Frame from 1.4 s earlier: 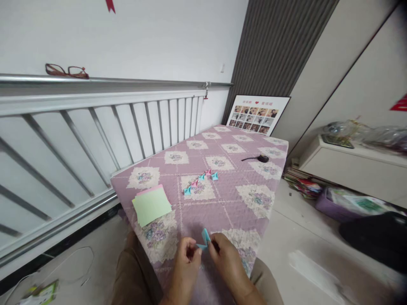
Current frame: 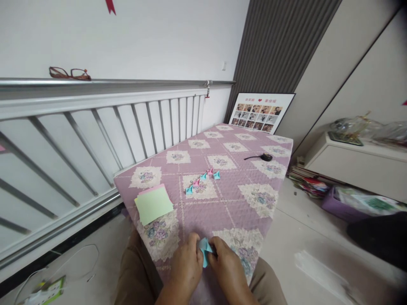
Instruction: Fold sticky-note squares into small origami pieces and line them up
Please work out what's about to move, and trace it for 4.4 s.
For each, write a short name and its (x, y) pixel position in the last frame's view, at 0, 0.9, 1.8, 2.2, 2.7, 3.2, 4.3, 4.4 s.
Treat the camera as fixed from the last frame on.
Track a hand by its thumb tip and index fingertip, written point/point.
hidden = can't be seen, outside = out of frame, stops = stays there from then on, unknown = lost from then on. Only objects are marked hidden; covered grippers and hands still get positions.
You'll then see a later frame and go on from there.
light blue folded paper: (205, 249) (202, 248) (202, 252) (202, 260) (194, 249) (196, 250) (205, 253) (206, 254)
left hand: (196, 250)/(200, 242) (200, 253)/(198, 232) (205, 262)/(198, 233) (202, 247)/(198, 237) (194, 245)/(190, 236) (194, 244)/(192, 243) (206, 259)/(203, 266) (207, 260)/(203, 269)
right hand: (214, 252)/(208, 248) (212, 250)/(207, 248) (213, 249)/(207, 250) (211, 253)/(206, 256) (201, 254)/(202, 254) (202, 253)/(205, 261) (212, 243)/(211, 256) (213, 242)/(212, 256)

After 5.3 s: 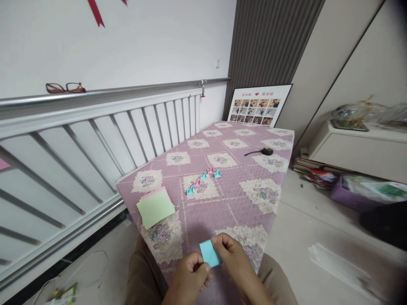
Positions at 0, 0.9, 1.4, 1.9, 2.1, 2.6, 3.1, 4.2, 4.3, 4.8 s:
light blue folded paper: (210, 252) (202, 245) (200, 250) (200, 263) (200, 264) (207, 285) (204, 269) (203, 257) stops
left hand: (213, 265)/(207, 271) (208, 257)/(204, 265) (205, 261)/(202, 271) (200, 276)/(198, 281) (199, 281)/(198, 283) (199, 294)/(199, 297) (202, 283)/(201, 285) (195, 257)/(200, 254) stops
right hand: (211, 237)/(217, 252) (206, 249)/(213, 261) (207, 249)/(212, 261) (199, 252)/(204, 263) (199, 248)/(205, 261) (200, 270)/(199, 274) (206, 256)/(205, 258) (209, 256)/(209, 256) (210, 256)/(209, 256) (212, 257)/(207, 253)

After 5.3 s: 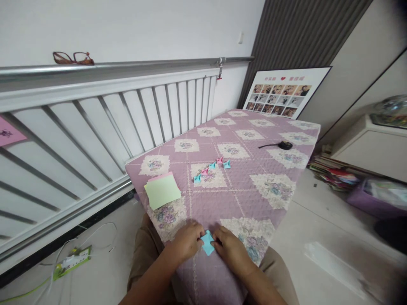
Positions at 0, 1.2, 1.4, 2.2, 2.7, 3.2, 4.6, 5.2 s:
left hand: (200, 241)/(203, 238) (200, 244)/(199, 245) (201, 244)/(200, 245) (202, 248)/(204, 245) (195, 248)/(200, 241) (203, 258)/(206, 247) (201, 246)/(202, 243) (204, 250)/(203, 253)
right hand: (216, 242)/(215, 243) (216, 243)/(214, 249) (216, 244)/(213, 250) (218, 256)/(207, 243) (209, 265)/(203, 248) (212, 272)/(203, 249) (216, 246)/(212, 246) (213, 249)/(214, 255)

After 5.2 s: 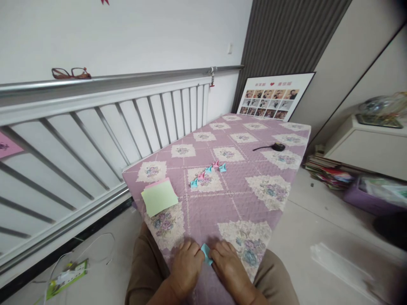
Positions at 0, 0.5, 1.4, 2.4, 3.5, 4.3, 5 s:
left hand: (201, 257)/(201, 259) (196, 256)/(198, 261) (197, 250)/(196, 250) (198, 250)/(196, 248) (196, 264)/(205, 255) (197, 267)/(205, 255) (205, 269)/(209, 256)
right hand: (210, 255)/(211, 261) (214, 255)/(213, 259) (212, 250)/(214, 255) (213, 250)/(217, 256) (204, 281)/(204, 253) (211, 278)/(205, 255) (215, 282)/(210, 257)

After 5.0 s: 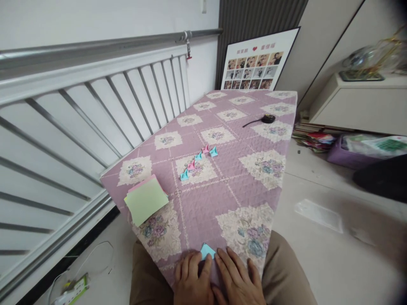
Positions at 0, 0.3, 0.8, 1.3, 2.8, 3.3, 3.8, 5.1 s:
light blue folded paper: (207, 251) (207, 251) (207, 253) (208, 254) (206, 262) (209, 282) (211, 287) (215, 294)
left hand: (208, 272)/(211, 255) (204, 275)/(209, 255) (193, 281)/(200, 263) (196, 278)/(207, 261) (203, 270)/(201, 248) (205, 281)/(203, 286) (200, 276)/(198, 294) (208, 286)/(213, 274)
right hand: (221, 283)/(212, 256) (219, 279)/(212, 255) (220, 280)/(213, 256) (220, 280)/(213, 256) (212, 266)/(216, 273) (211, 280)/(218, 293) (212, 285)/(223, 299) (213, 300)/(218, 295)

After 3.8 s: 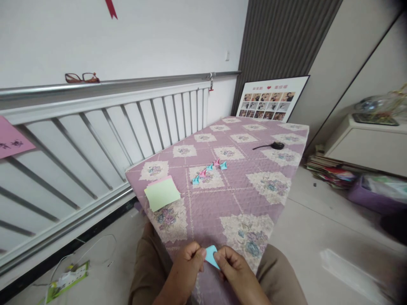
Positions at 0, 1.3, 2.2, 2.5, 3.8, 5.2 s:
light blue folded paper: (211, 256) (214, 263) (215, 258) (218, 266) (221, 260) (212, 265)
left hand: (203, 248)/(200, 262) (209, 259)/(214, 252) (208, 268)/(217, 267) (212, 272)/(216, 273) (216, 261)/(216, 250) (208, 264)/(211, 258)
right hand: (213, 250)/(220, 267) (212, 261)/(216, 264) (224, 257)/(219, 260) (222, 259)/(219, 265) (223, 253)/(225, 262) (212, 252)/(215, 262)

